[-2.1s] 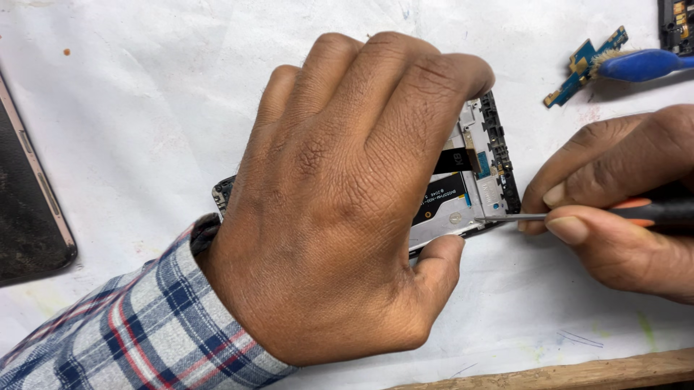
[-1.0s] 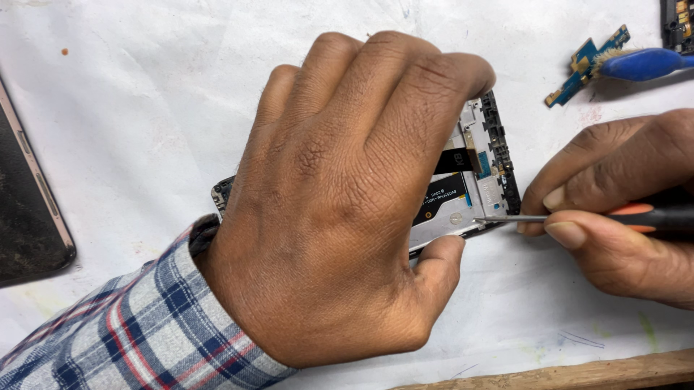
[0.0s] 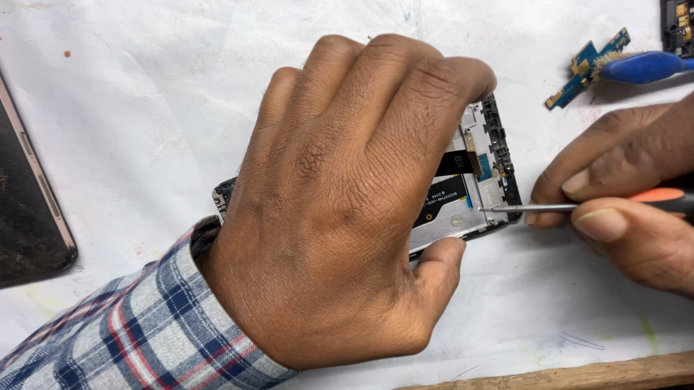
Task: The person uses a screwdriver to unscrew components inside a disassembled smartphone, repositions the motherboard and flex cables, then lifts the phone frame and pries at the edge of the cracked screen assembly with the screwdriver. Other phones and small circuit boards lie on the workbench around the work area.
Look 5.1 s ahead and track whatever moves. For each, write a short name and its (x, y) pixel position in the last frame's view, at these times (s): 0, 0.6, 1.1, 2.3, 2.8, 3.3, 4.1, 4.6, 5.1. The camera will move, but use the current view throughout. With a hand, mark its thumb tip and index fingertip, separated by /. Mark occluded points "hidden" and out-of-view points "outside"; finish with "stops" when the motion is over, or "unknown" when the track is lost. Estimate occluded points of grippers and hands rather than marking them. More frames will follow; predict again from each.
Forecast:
orange and black screwdriver: (645, 202) (617, 182) (550, 156) (480, 206) (457, 235) (490, 199) (472, 190) (485, 187) (488, 190)
left hand: (435, 235)/(492, 64) (452, 183)/(430, 178) (264, 17)/(259, 49) (237, 165)/(235, 159) (282, 193)/(276, 189) (189, 144)/(191, 123) (173, 118)/(165, 118) (163, 116)/(155, 103) (190, 125)/(173, 128)
right hand: (565, 188)/(552, 195) (601, 168)/(563, 158) (529, 129)/(494, 144) (454, 180)/(434, 193) (443, 224)/(418, 235) (489, 184)/(471, 180) (432, 178)/(425, 222) (447, 173)/(435, 214) (452, 174)/(444, 210)

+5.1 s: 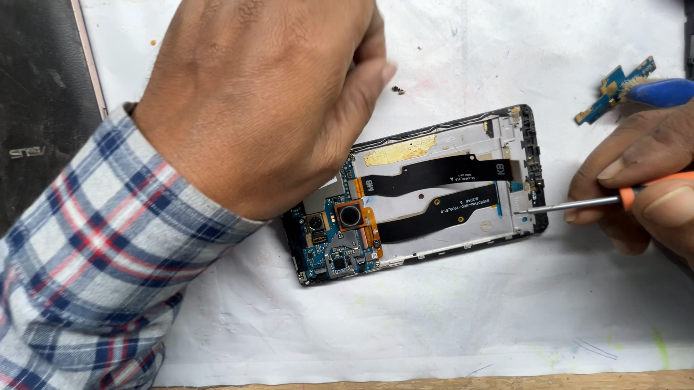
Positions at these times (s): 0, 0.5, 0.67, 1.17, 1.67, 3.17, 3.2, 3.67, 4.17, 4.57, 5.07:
orange and black screwdriver: (648, 195) (646, 198) (647, 198) (652, 198) (655, 200) (660, 199) (659, 199) (665, 198) outside (682, 249) outside
left hand: (379, 62)/(351, 66) (386, 96)/(372, 86) (399, 82)/(377, 78) (314, 47)/(309, 17) (344, 56)/(398, 32) (306, 30)/(318, 10) (302, 29)/(317, 6) (345, 53)/(390, 12) (498, 271)/(526, 93) (489, 262)/(509, 127) (496, 253)/(517, 119)
right hand: (598, 173)/(572, 216) (608, 174)/(587, 197) (610, 174)/(590, 196) (621, 184)/(603, 194) (624, 189)/(603, 183) (633, 200)/(613, 181) (633, 203)/(615, 184) (649, 181)/(623, 170) (631, 230)/(620, 207) (613, 246)/(613, 225) (636, 233)/(638, 214)

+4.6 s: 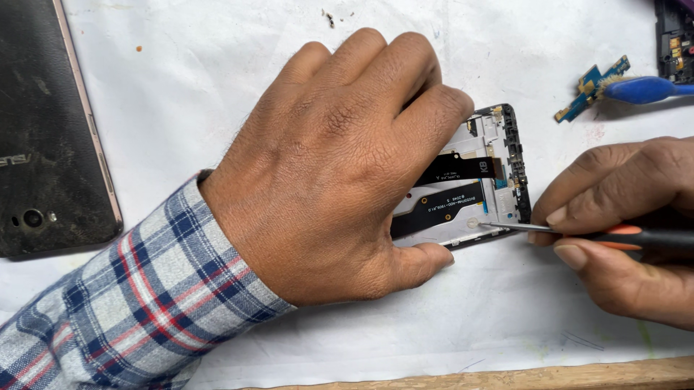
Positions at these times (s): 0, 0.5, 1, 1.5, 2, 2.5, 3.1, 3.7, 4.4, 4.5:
orange and black screwdriver: (634, 237) (664, 219) (685, 210) (681, 220) (676, 222) outside (692, 194) (686, 191) (685, 183) (682, 187)
left hand: (441, 256)/(448, 118) (447, 247)/(456, 109) (461, 240)/(474, 100) (462, 239)/(476, 100) (461, 237)/(476, 97) (462, 235)/(477, 97) (471, 239)/(487, 96) stops
right hand: (571, 237)/(570, 216) (592, 223)/(594, 205) (611, 208)/(621, 191) (602, 219)/(608, 208) (592, 216)/(603, 204) (619, 179)/(628, 174) (611, 191)/(623, 177) (608, 185)/(622, 175) (604, 181)/(624, 173) (602, 186)/(624, 176)

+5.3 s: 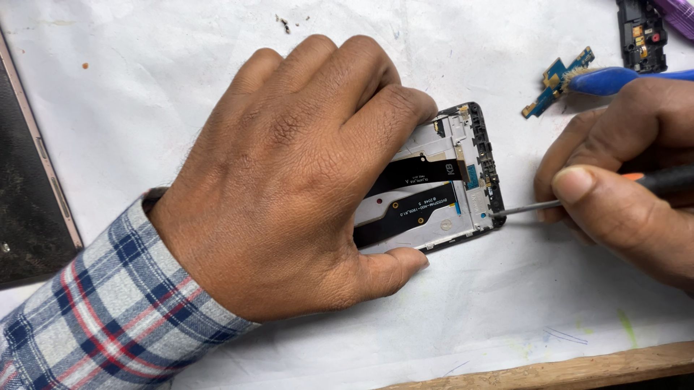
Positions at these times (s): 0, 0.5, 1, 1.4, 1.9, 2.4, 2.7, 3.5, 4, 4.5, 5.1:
orange and black screwdriver: (642, 184) (646, 193) (687, 213) outside outside outside (659, 183) (650, 171) (664, 177) (663, 178) (666, 187)
disassembled smartphone: (375, 193) (374, 200) (377, 210) (377, 210) (377, 210) (383, 205) (392, 200) (391, 202) (392, 210) (390, 211) (388, 217)
left hand: (420, 254)/(421, 111) (414, 255)/(390, 136) (382, 151)/(364, 123) outside outside (547, 322)/(488, 146) (580, 311)/(549, 78) (495, 290)/(508, 109) (499, 314)/(516, 129) (502, 305)/(513, 126) (501, 286)/(518, 134)
right hand: (563, 179)/(587, 173) (565, 177)/(582, 179) (596, 201)/(612, 204) (613, 239)/(620, 245) (601, 227)/(614, 230) (601, 219)/(620, 220) (581, 187)/(591, 198) (600, 174)/(590, 164) (587, 186)/(576, 173) (589, 186)/(576, 166) (587, 192)/(580, 169)

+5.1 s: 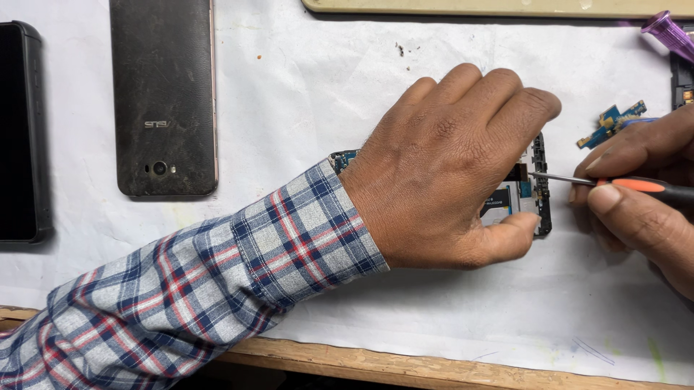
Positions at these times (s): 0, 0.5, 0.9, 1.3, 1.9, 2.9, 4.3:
orange and black screwdriver: (657, 191) (672, 206) (682, 208) (677, 205) outside outside outside
black smartphone in protective case: (20, 134) (20, 134) (20, 134) (20, 134) hidden (4, 132) (73, 130)
left hand: (522, 212)/(544, 111) (542, 194)/(550, 122) (548, 222)/(558, 125) (522, 219)/(534, 128) (428, 171)/(402, 52) (49, 149)/(52, 162) (100, 137)/outside
right hand: (598, 189)/(596, 175) (601, 199)/(606, 179) (609, 205)/(609, 187) (604, 200)/(603, 181) (640, 186)/(636, 172) (665, 210)/(659, 198) outside

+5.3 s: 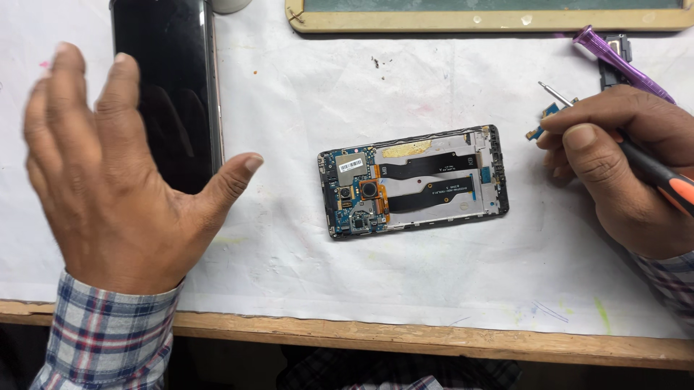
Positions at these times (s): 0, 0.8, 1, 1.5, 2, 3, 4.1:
orange and black screwdriver: (640, 163) (619, 137) (599, 136) (588, 139) (595, 123) (588, 157) (583, 159)
left hand: (243, 171)/(147, 102) (493, 225)/(458, 108) (465, 208)/(440, 130) (463, 211)/(441, 126) (465, 206)/(443, 117) (472, 207)/(454, 123) (472, 204)/(461, 123)
right hand: (578, 126)/(559, 124) (566, 128)/(547, 102) (556, 123)/(529, 109) (542, 132)/(555, 108) (553, 131)/(554, 127) (547, 168)/(545, 163) (548, 166)/(544, 149)

